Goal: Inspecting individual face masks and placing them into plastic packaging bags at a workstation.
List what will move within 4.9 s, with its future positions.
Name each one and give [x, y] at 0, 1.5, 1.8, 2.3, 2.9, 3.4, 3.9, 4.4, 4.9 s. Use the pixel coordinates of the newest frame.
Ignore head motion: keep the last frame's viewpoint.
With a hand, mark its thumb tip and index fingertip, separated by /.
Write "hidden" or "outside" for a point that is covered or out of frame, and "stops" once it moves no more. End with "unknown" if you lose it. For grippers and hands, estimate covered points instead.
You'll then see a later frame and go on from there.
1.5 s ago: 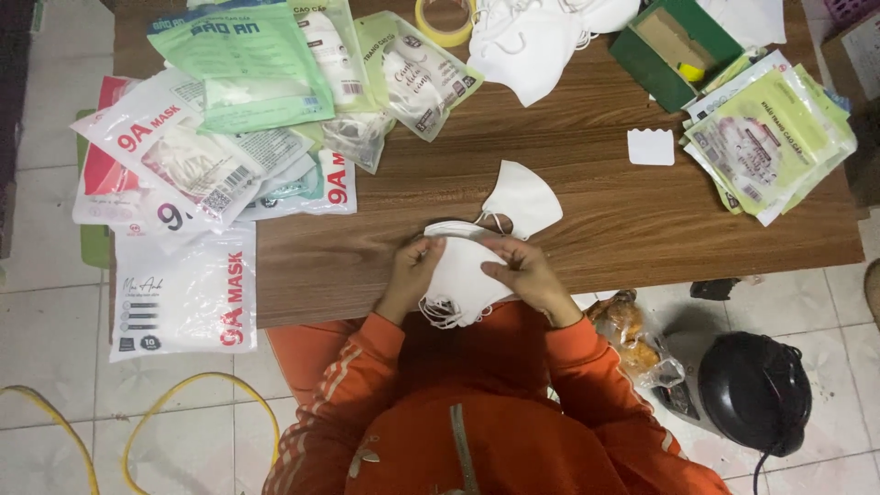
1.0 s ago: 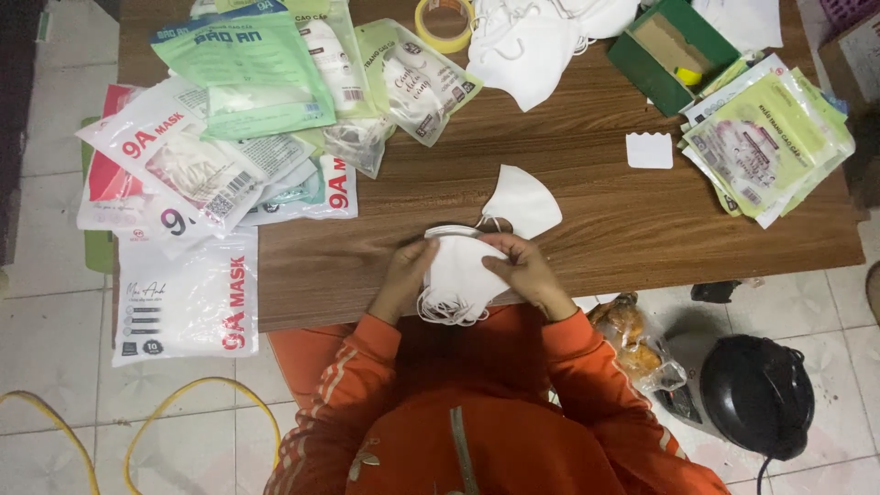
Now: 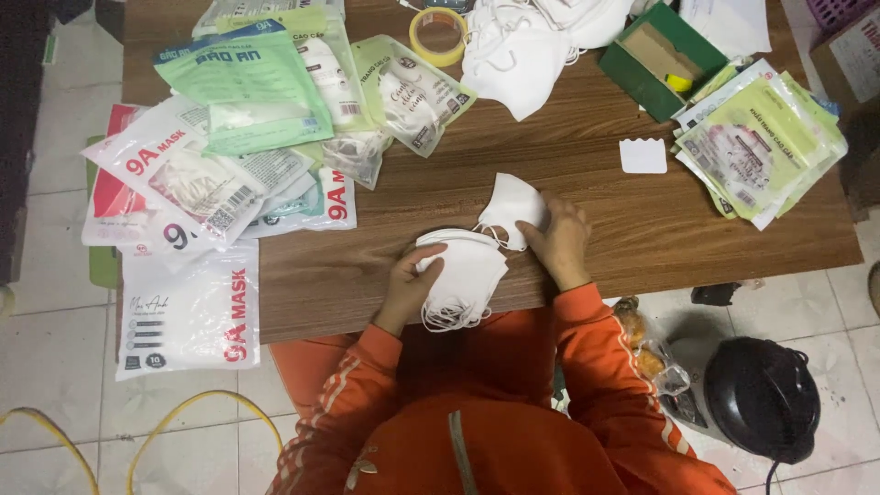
stack of white face masks: [462, 275] [460, 276] [462, 276] [463, 274] [464, 273] [465, 274] [460, 270] [460, 283] [430, 275]
white face mask: [513, 208] [462, 280] [464, 279] [466, 277] [466, 275] [467, 276] hidden hidden hidden
white face mask: hidden [521, 207] [521, 207] [521, 207] [514, 212] [522, 216] [464, 268] [463, 284] hidden
left hand: [440, 259]/[443, 244] [437, 249]/[440, 246] [438, 251]/[439, 252] [438, 249]/[437, 252] [438, 248]/[438, 251] [437, 248]/[439, 254] [430, 243]/[441, 250] [443, 252]/[447, 256] [427, 254]/[437, 252]
right hand: [520, 227]/[542, 197] [476, 259]/[482, 251] [481, 254]/[486, 249] [507, 230]/[513, 226] [526, 222]/[541, 206] [540, 218]/[553, 201] [465, 273]/[471, 236] [453, 260]/[452, 239] [475, 291]/[472, 289]

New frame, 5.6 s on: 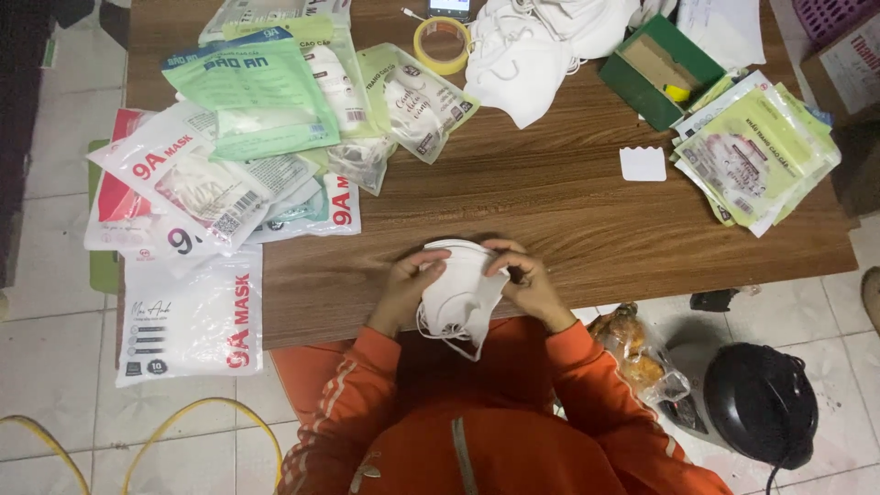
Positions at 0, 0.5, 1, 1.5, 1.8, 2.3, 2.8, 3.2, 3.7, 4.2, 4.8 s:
stack of white face masks: [461, 289] [470, 303] [470, 277] [489, 267] [491, 242] [489, 217] [483, 214] [472, 218] [439, 219] [448, 232] [434, 247]
left hand: [440, 265]/[444, 251] [456, 270]/[455, 262] [434, 269]/[449, 275] [451, 250]/[466, 259] [450, 227]/[468, 234] [460, 191]/[469, 201] [452, 198]/[460, 205] [390, 204]/[389, 206] [429, 218]/[423, 211] [427, 220]/[422, 207] [404, 215]/[413, 209]
right hand: [486, 284]/[487, 275] [490, 302]/[485, 272] [474, 300]/[486, 265] [491, 293]/[498, 273] [489, 271]/[493, 255] [471, 245]/[482, 221] [476, 245]/[482, 213] [473, 225]/[479, 212] [493, 206]/[469, 185] [451, 232]/[452, 212] [424, 250]/[432, 229]

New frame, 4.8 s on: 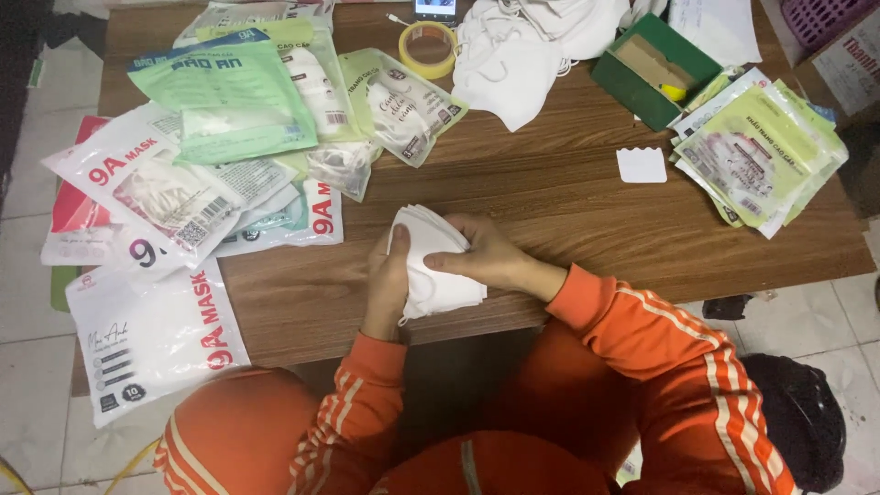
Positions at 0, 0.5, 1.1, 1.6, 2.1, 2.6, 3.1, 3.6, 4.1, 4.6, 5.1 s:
left hand: [400, 228]/[410, 222] [400, 207]/[433, 199] [384, 225]/[418, 216] [383, 226]/[421, 218] [384, 227]/[421, 217] [387, 225]/[421, 217] [386, 225]/[422, 216] [390, 224]/[423, 217] [391, 224]/[425, 216] [393, 221]/[427, 215] [398, 222]/[428, 217]
right hand: [425, 268]/[433, 243] [447, 227]/[433, 226] [445, 231]/[429, 225] [441, 245]/[427, 231] [443, 239]/[427, 231] [439, 248]/[424, 204] [442, 245]/[427, 232] [443, 237]/[425, 225] [439, 247]/[426, 226] [443, 242]/[429, 220] [445, 232]/[432, 224]

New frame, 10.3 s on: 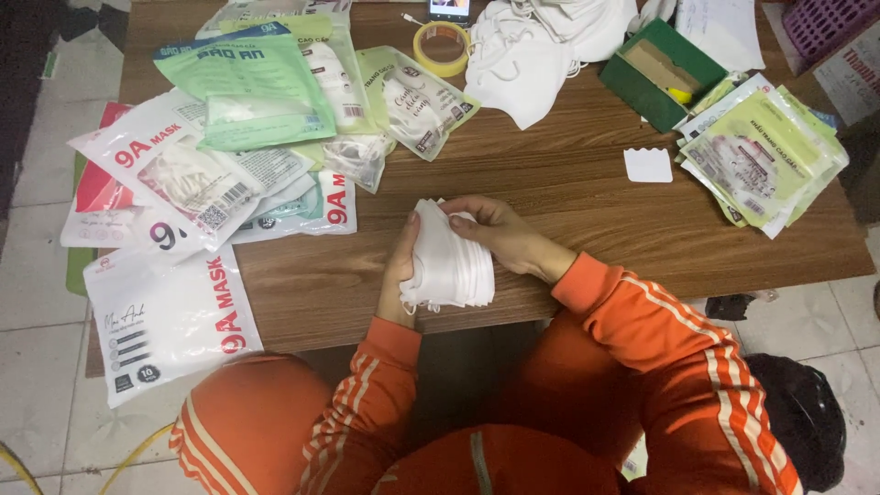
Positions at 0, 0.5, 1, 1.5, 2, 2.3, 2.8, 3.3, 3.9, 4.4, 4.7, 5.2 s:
stack of white face masks: [448, 257] [449, 257] [449, 256] [449, 256] [457, 255] [472, 201] [446, 206] [427, 192] [422, 207] [416, 201] [380, 184] [373, 182]
light green mask bag with clear window: [760, 157] [760, 157] [760, 157] [760, 157] [760, 157] [760, 157] [760, 157] [760, 157] [770, 158] [685, 175] [514, 185] [553, 146]
white 9A MASK bag: hidden hidden hidden hidden hidden hidden hidden hidden hidden hidden [492, 194] [473, 215]
left hand: [415, 215]/[438, 212] [412, 216]/[437, 212] [421, 214]/[439, 211] [415, 212]/[438, 209] [435, 216]/[439, 222] [391, 214]/[387, 213] [450, 232]/[432, 212] [433, 225]/[423, 210] [426, 229]/[403, 213] [418, 224]/[398, 210] [399, 213]/[375, 196] [392, 213]/[367, 197]
right hand: [453, 222]/[441, 210] [450, 227]/[438, 189] [451, 230]/[439, 209] [450, 236]/[436, 205] [451, 243]/[444, 193] [483, 194]/[504, 137] [485, 221]/[473, 189] [621, 147]/[615, 137] [734, 207]/[732, 203] [669, 162]/[686, 152] [496, 185]/[510, 190] [569, 124]/[575, 122]

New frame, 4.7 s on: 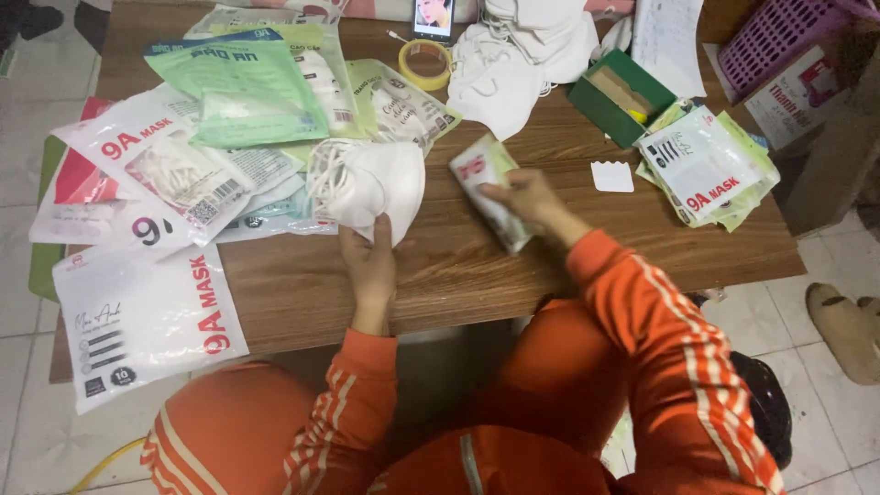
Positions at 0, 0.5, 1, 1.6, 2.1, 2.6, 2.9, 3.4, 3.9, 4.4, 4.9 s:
stack of white face masks: [369, 186] [362, 184] [427, 197] [477, 226] [512, 188] [496, 193] [459, 210] [449, 238] [442, 244] [443, 255] [447, 257]
light green mask bag with clear window: [495, 190] [528, 157] [639, 125] [635, 136] stops
white 9A MASK bag: [487, 187] [471, 205] [471, 205] [471, 205] [417, 225] [400, 237] [393, 253] [378, 257] [367, 261] [360, 272] [361, 258]
left hand: [387, 214]/[362, 198] [380, 212]/[354, 198] [425, 231]/[413, 211] [459, 242]/[443, 231] [398, 244]/[383, 248] [459, 253]/[451, 242] [437, 249]/[426, 234] [398, 234]/[381, 216] [404, 242]/[400, 221] [405, 246]/[400, 223] [419, 245]/[409, 225]
right hand: [476, 192]/[488, 198] [541, 140]/[546, 138] [596, 135]/[570, 146] [487, 233]/[476, 209] [521, 188]/[522, 166] [507, 194]/[503, 172] [466, 208]/[462, 187] [449, 241]/[445, 216] [433, 244]/[438, 225] [434, 254]/[434, 236] [422, 243]/[419, 230]

